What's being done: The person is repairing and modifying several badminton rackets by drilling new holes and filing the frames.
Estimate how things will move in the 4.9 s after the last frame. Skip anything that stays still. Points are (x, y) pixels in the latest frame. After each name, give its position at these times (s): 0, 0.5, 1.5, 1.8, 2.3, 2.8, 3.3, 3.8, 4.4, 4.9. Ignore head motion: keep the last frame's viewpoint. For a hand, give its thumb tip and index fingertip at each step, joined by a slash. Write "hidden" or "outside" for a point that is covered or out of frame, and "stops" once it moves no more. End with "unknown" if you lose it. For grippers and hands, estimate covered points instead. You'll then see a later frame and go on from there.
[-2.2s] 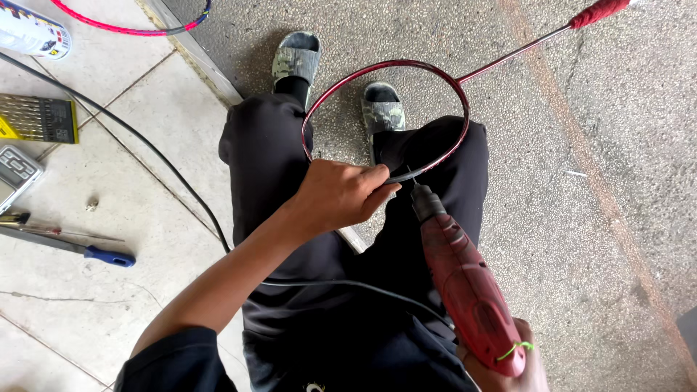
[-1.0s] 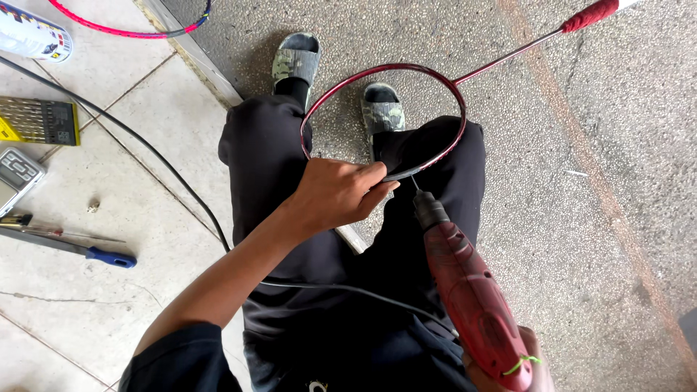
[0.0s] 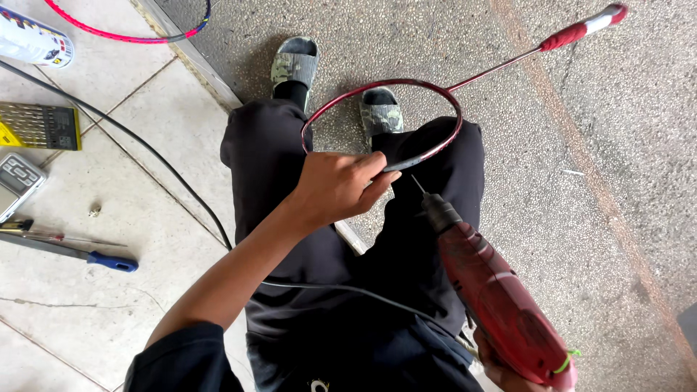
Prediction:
dark red badminton racket: (448, 90) (449, 93) (450, 81) (448, 79) (445, 74) (446, 79) stops
red corded electric drill: (489, 292) (482, 285) (470, 283) (462, 282) (472, 276) (482, 275) (469, 268) (458, 272) (484, 277) (468, 287)
right hand: (531, 331)/(513, 322) (495, 324)/(515, 308) (483, 325)/(505, 307) (462, 347)/(489, 315) (472, 326)/(490, 300) (474, 326)/(486, 308) (468, 325)/(492, 315) (462, 337)/(473, 328) (475, 328)/(489, 315) (472, 334)/(485, 334)

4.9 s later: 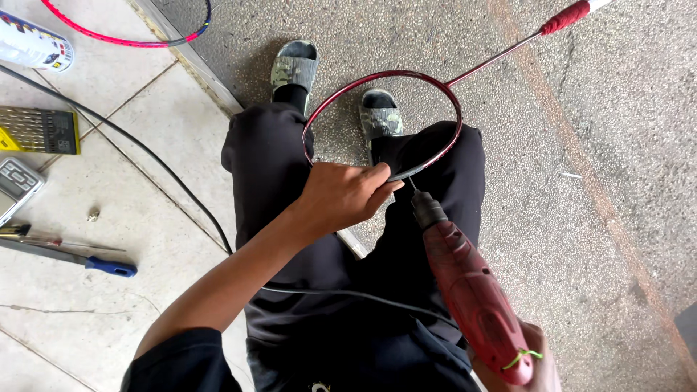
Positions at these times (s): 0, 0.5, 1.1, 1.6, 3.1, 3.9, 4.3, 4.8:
red corded electric drill: (469, 290) (489, 290) (485, 283) (464, 269) (487, 282) (471, 290) (476, 276) (492, 289)
right hand: (473, 337)/(487, 337) (480, 353)/(502, 330) (535, 306)/(510, 308) (460, 323)/(491, 311) (514, 309)/(514, 296) (479, 342)/(494, 353) (473, 327)/(489, 322) (481, 349)/(491, 324)

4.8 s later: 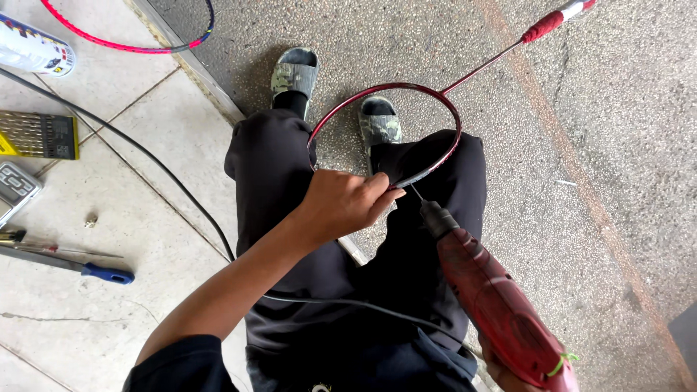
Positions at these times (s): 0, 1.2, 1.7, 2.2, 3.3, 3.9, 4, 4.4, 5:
dark red badminton racket: (442, 93) (441, 93) (442, 94) (438, 89) (441, 93) (442, 88) (439, 88) (436, 87) (440, 110)
red corded electric drill: (494, 298) (469, 279) (463, 285) (460, 285) (472, 300) (455, 288) (458, 279) (467, 271) (512, 300)
left hand: (398, 191)/(371, 196) (394, 192)/(376, 194) (394, 194)/(376, 197) (396, 193)/(378, 196) (393, 192)/(374, 198) (395, 192)/(377, 195) (396, 191)/(377, 194) (394, 191)/(374, 194) (389, 180)/(370, 185)
right hand: (483, 359)/(493, 334) (467, 340)/(497, 321) (472, 346)/(479, 338) (473, 350)/(480, 347) (476, 357)/(508, 330) (472, 346)/(476, 345) (475, 347)/(482, 346) (471, 328)/(493, 326) (517, 318)/(505, 309)

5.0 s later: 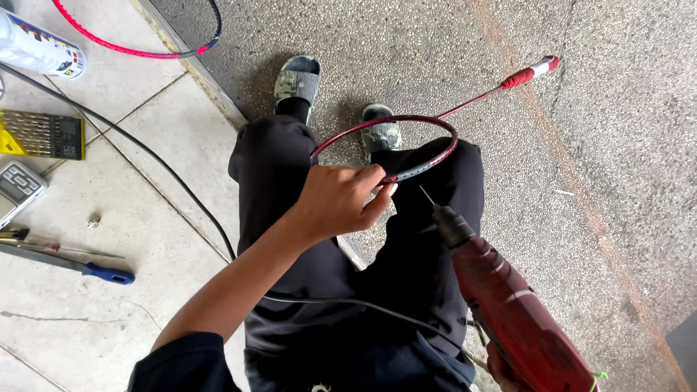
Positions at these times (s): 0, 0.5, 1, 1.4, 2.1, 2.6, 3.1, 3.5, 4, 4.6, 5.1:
dark red badminton racket: (437, 119) (438, 114) (437, 111) (436, 109) (432, 107) (431, 102) (431, 108) (432, 108) (429, 101) (434, 101) (464, 128)
red corded electric drill: (509, 307) (482, 296) (484, 299) (484, 299) (480, 301) (461, 277) (470, 294) (471, 285) (475, 275) (456, 284) (537, 287)
left hand: (387, 186)/(368, 191) (389, 188)/(369, 192) (392, 190)/(372, 194) (392, 192)/(371, 196) (392, 193)/(372, 197) (394, 196)/(375, 198) (393, 194)/(373, 198) (394, 195)/(374, 199) (394, 198)/(377, 201) (394, 199)/(375, 200) (383, 178)/(378, 176)
right hand: (514, 325)/(502, 317) (474, 242)/(436, 247) (551, 340)/(486, 347) (496, 332)/(439, 326) (484, 357)/(500, 346) (465, 335)/(499, 313) (475, 351)/(511, 339) (471, 341)/(487, 327) (472, 338)/(474, 312) (465, 352)/(491, 326) (475, 209)/(476, 203)

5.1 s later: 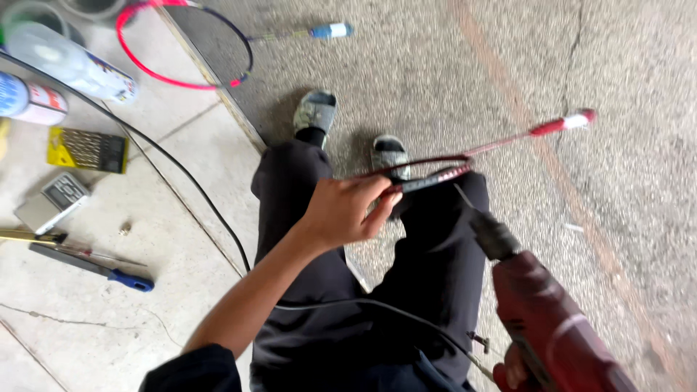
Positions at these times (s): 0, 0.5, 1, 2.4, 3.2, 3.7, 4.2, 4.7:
dark red badminton racket: (466, 155) (384, 168) (140, 150) (48, 217) (63, 185) outside outside (209, 159)
red corded electric drill: (544, 316) (592, 207) (347, 43) (120, 216) (133, 203) (74, 233) stops
blue-handled metal file: (93, 267) (93, 267) (93, 267) (93, 267) (93, 267) (93, 267) (132, 266) (297, 224)
left hand: (393, 196)/(389, 195) (280, 294)/(264, 306) (78, 270)/(95, 280) (4, 331)/(19, 332) (31, 288)/(40, 291) outside outside/(6, 295) (109, 235)/(129, 232)
right hand: (482, 238)/(483, 232) (507, 174)/(495, 178) (394, 177)/(393, 83) (160, 248)/(134, 215) (164, 179)/(182, 145) (119, 214)/(125, 196) (159, 280)/(144, 270) (324, 222)/(321, 215)

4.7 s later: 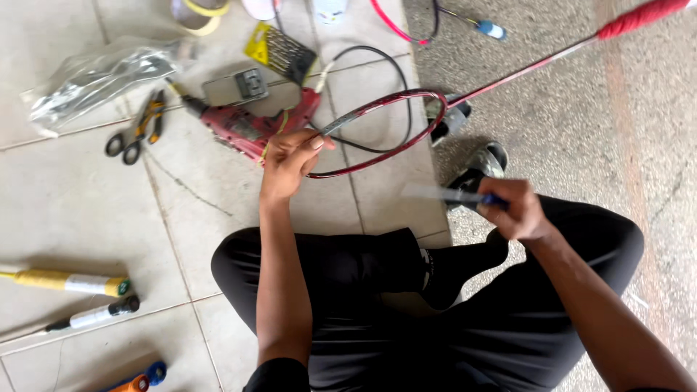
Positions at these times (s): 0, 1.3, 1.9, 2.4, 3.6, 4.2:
dark red badminton racket: (449, 105) (500, 183) (498, 175) (498, 175) (507, 168) (507, 172)
blue-handled metal file: (457, 197) (483, 109) (469, 101) (467, 101) (483, 107) (486, 108)
left hand: (323, 141)/(332, 145) (441, 135)/(435, 134) (440, 133)/(434, 133) (441, 132)/(435, 133) (446, 130)/(437, 131) (447, 130)/(438, 132)
right hand: (477, 205)/(477, 198) (482, 142)/(491, 144) (474, 135)/(480, 139) (473, 135)/(481, 137) (489, 145)/(488, 140) (490, 148)/(487, 142)

